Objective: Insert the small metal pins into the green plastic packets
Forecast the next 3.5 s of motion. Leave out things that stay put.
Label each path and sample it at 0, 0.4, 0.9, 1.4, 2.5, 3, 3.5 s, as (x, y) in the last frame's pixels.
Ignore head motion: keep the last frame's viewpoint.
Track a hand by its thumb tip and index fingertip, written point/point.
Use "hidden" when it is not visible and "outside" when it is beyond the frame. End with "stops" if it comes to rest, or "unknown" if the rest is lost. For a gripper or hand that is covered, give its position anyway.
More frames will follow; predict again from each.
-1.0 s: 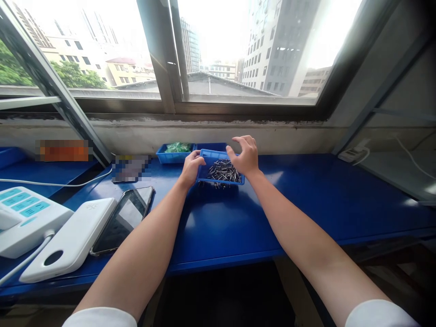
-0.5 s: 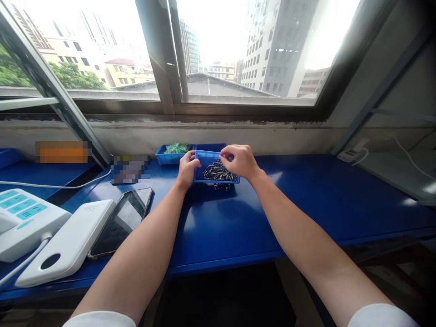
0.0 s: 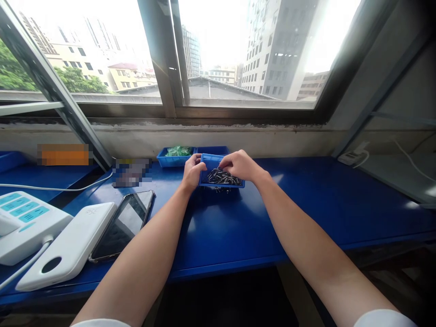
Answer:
right hand: (228, 168)/(219, 169) (244, 173)/(237, 172) (243, 163)/(241, 162) (243, 163)/(240, 162) (237, 170)/(233, 156) (236, 182)/(233, 146) (230, 178)/(234, 164)

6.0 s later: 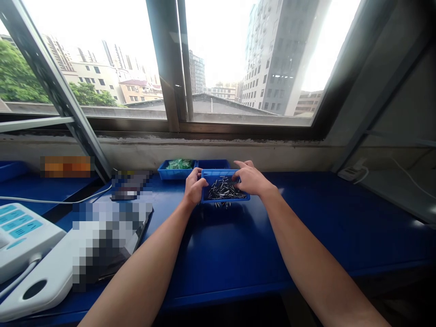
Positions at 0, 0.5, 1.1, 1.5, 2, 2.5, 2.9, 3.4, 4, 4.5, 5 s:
blue plastic bin of metal pins: (224, 185) (224, 183) (224, 185) (225, 185) (227, 190) (229, 194) (229, 194) (229, 194) (230, 194) (230, 185) (228, 180)
small green plastic packet: hidden hidden (232, 177) (233, 179) (234, 178) (228, 180) (217, 170) (177, 161) hidden hidden hidden
left hand: (206, 182)/(205, 176) (204, 179)/(203, 178) (206, 181)/(206, 178) (207, 182)/(206, 178) (208, 180)/(210, 182) (212, 178)/(212, 178) (214, 172)/(209, 166) (180, 162)/(179, 159) (196, 164)/(191, 165) unknown
right hand: (236, 186)/(233, 184) (235, 177)/(233, 178) (236, 172)/(234, 173) (236, 174)/(235, 177) (235, 173)/(237, 171) (230, 176)/(232, 175) (227, 170)/(228, 170) (234, 175)/(235, 178) (235, 184)/(235, 182) (237, 173)/(238, 174) (236, 169)/(237, 169)

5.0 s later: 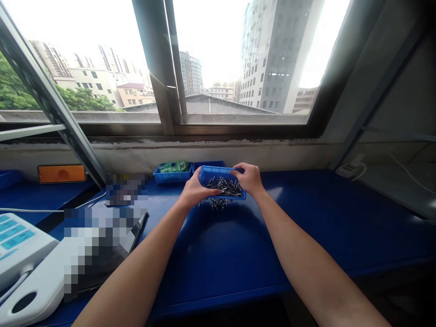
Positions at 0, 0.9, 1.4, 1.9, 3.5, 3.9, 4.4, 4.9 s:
blue plastic bin of metal pins: (222, 183) (219, 182) (219, 183) (220, 184) (221, 181) (243, 175) (259, 180) (259, 181)
right hand: (231, 170)/(232, 171) (222, 191)/(220, 176) (227, 187)/(225, 191) (228, 192)/(223, 196) (232, 168)/(235, 170) (254, 166)/(255, 166) (270, 170)/(269, 169) (248, 171)/(247, 171)

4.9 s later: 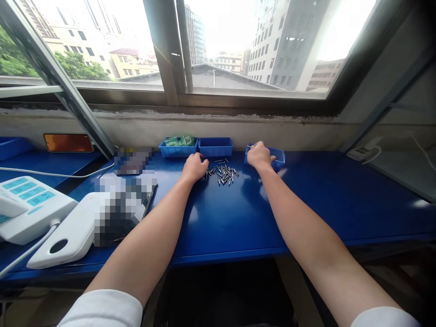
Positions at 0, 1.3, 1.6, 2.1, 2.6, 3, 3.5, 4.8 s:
blue plastic bin of metal pins: (267, 158) (249, 146) stops
left hand: (206, 160)/(203, 157) (214, 162)/(210, 162) (216, 162)/(213, 162) (219, 169)/(221, 168) (221, 162)/(222, 157) (221, 160)/(221, 161) (217, 157)/(218, 160) (222, 169)/(218, 164)
right hand: (255, 148)/(255, 148) (227, 142)/(227, 145) (227, 146)/(225, 147) (220, 166)/(220, 169) (218, 156)/(218, 159) (220, 157)/(222, 159) (220, 152)/(223, 160) (227, 161)/(226, 161)

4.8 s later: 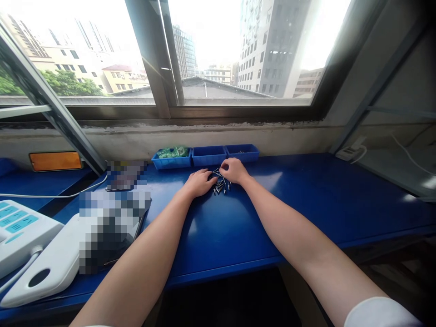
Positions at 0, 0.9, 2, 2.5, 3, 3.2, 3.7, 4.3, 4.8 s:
small metal pin: hidden hidden (213, 166) (227, 154) hidden hidden hidden hidden hidden
left hand: (217, 177)/(213, 173) (216, 174)/(218, 170) (210, 164)/(209, 173) (212, 169)/(209, 167) (217, 175)/(212, 173) (217, 175)/(213, 174) (216, 175)/(214, 176) (215, 176)/(217, 175) (214, 169)/(215, 169)
right hand: (222, 169)/(221, 170) (217, 171)/(216, 173) (216, 165)/(216, 166) (229, 160)/(227, 154) (233, 167)/(237, 151) (232, 167)/(235, 152) (218, 173)/(216, 170) (218, 176)/(215, 177) (216, 166)/(217, 172)

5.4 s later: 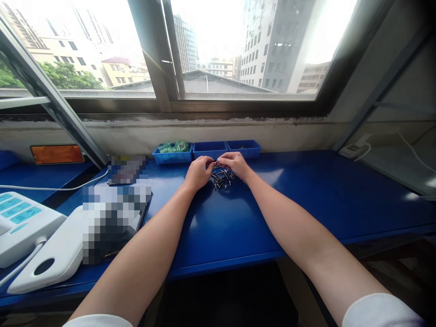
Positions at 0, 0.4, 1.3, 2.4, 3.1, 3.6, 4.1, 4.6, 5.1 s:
left hand: (214, 163)/(214, 162) (210, 165)/(210, 161) (213, 169)/(212, 167) (216, 167)/(216, 167) (213, 164)/(215, 166) (211, 164)/(213, 162) (213, 167)/(213, 165) (213, 169)/(214, 167) (214, 170)/(215, 171)
right hand: (218, 159)/(217, 161) (225, 161)/(226, 148) (221, 161)/(221, 155) (216, 164)/(216, 166) (216, 164)/(216, 163) (222, 161)/(221, 149) (219, 166)/(221, 149) (216, 167)/(214, 163) (218, 170)/(214, 171)

